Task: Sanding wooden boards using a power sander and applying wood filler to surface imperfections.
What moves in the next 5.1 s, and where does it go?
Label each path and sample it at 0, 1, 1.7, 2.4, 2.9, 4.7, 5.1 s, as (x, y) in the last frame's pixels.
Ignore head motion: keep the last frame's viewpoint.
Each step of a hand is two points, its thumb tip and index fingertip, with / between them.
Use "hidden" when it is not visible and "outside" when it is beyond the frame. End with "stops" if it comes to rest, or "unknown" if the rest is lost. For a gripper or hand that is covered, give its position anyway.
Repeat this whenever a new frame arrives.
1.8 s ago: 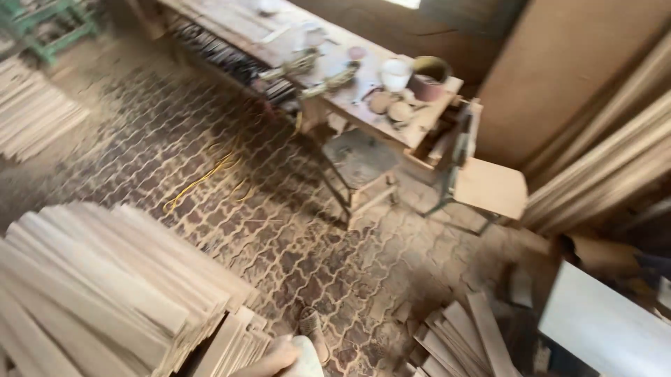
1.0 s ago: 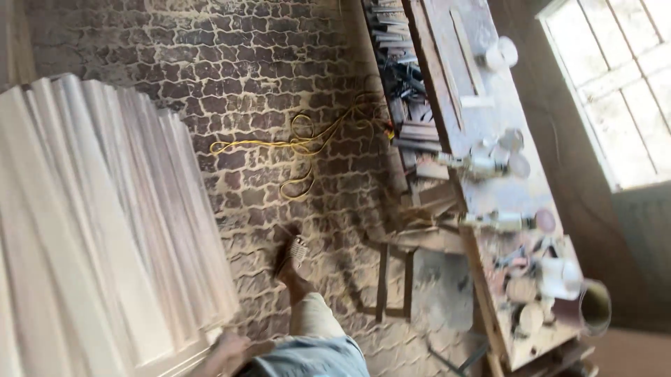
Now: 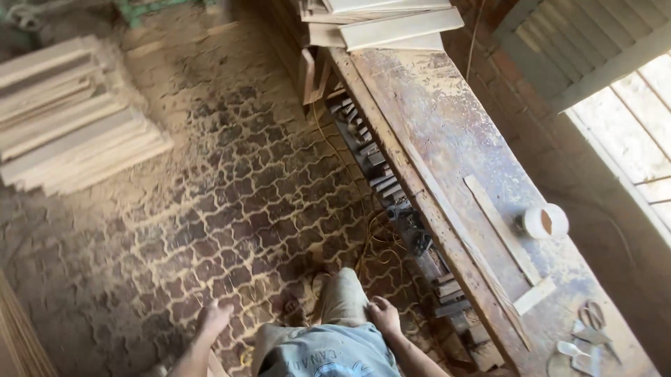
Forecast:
short stack of pale wooden panels: (383, 23) (380, 22) (386, 40) (392, 69) (399, 73) (359, 229) (343, 308)
left hand: (229, 305)/(216, 298) outside (371, 14)/(365, 12) (372, 45)/(363, 43) (365, 63)/(359, 60) (355, 163)/(372, 186) (366, 254)/(364, 262)
right hand: (370, 306)/(373, 301) (384, 46)/(378, 64) (382, 45)/(379, 75) (384, 86)/(382, 91) (414, 50)/(413, 56) (347, 233)/(351, 232) (345, 359)/(342, 331)

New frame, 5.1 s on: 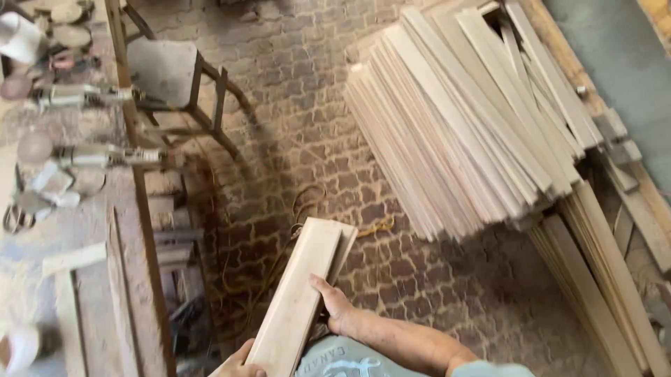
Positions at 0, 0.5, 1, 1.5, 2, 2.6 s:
short stack of pale wooden panels: (301, 293) (289, 114) outside outside outside outside
left hand: (262, 368)/(266, 342) (243, 142)/(251, 144) outside outside outside outside
right hand: (313, 279)/(309, 289) (306, 103)/(300, 111) outside outside outside outside

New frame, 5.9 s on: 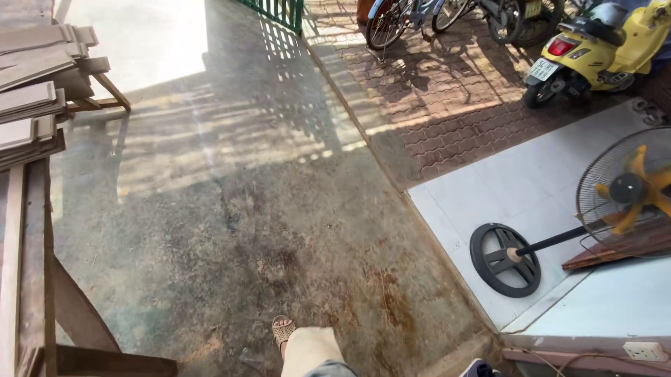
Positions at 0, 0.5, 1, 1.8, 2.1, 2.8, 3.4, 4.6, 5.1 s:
bundle of wooden panels with a long knotted board: (26, 136) (26, 136) (26, 136) outside outside (39, 180) (47, 186) (22, 169) (18, 172)

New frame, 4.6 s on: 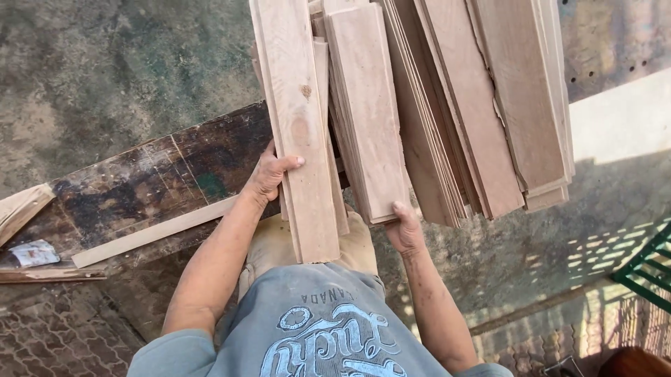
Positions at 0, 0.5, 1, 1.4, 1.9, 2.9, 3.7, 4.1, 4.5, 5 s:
bundle of wooden panels with a long knotted board: (330, 126) (322, 131) (295, 154) (259, 207) (81, 341) outside outside outside outside outside
left hand: (309, 162)/(296, 135) (301, 167)/(288, 142) (278, 193)/(265, 169) (241, 270)/(229, 236) outside outside outside outside outside outside
right hand: (397, 206)/(397, 189) (376, 151)/(384, 138) (323, 170)/(328, 165) (296, 226)/(300, 215) (173, 311)/(164, 283) outside outside outside outside outside

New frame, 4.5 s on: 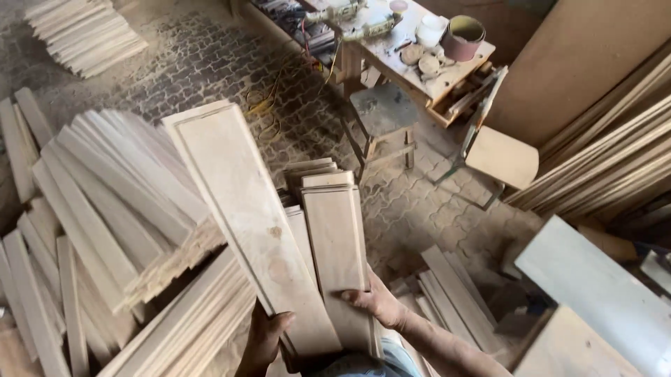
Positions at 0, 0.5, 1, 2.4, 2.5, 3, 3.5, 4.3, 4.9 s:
bundle of wooden panels with a long knotted board: (294, 246) (252, 91) (254, 7) outside outside outside outside outside outside
olive power sander with pale pink disc: (338, 13) (338, 13) (338, 13) (338, 13) (338, 13) (338, 13) (338, 13) (356, 9) (379, 29)
left hand: (287, 320)/(285, 290) (252, 148)/(252, 138) (245, 38)/(249, 37) outside outside outside outside outside outside
right hand: (345, 299)/(341, 260) (290, 107)/(292, 98) (277, 20)/(285, 20) outside outside outside outside (340, 5)/(354, 9) (348, 8)/(364, 6)

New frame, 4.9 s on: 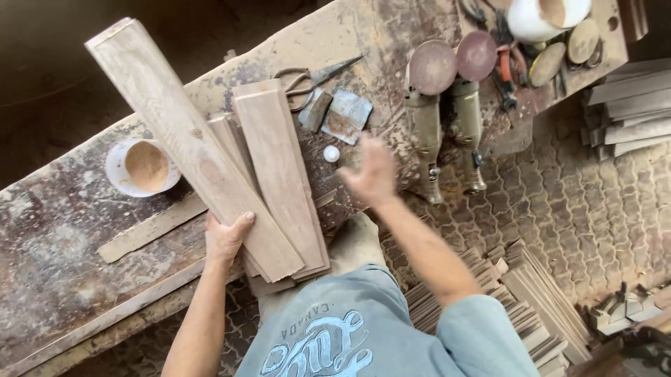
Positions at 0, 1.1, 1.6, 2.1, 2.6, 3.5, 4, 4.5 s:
bundle of wooden panels with a long knotted board: (231, 168) (319, 128) (326, 131) (330, 133) (332, 140) (356, 162) stops
small white glue bottle: (331, 154) (392, 113) (455, 118) (500, 113) stops
left hand: (259, 215)/(236, 209) (341, 189)/(309, 174) (352, 188)/(319, 174) (358, 189)/(328, 175) (346, 290)/(326, 278) (346, 306)/(327, 301) (419, 274)/(402, 277) (412, 302)/(402, 309)
right hand: (342, 165)/(360, 132) (392, 122)/(388, 107) (455, 126)/(452, 115) (495, 117)/(520, 106) (336, 208)/(352, 172) (471, 227)/(474, 216) (436, 167)/(433, 163) (445, 158)/(433, 176)

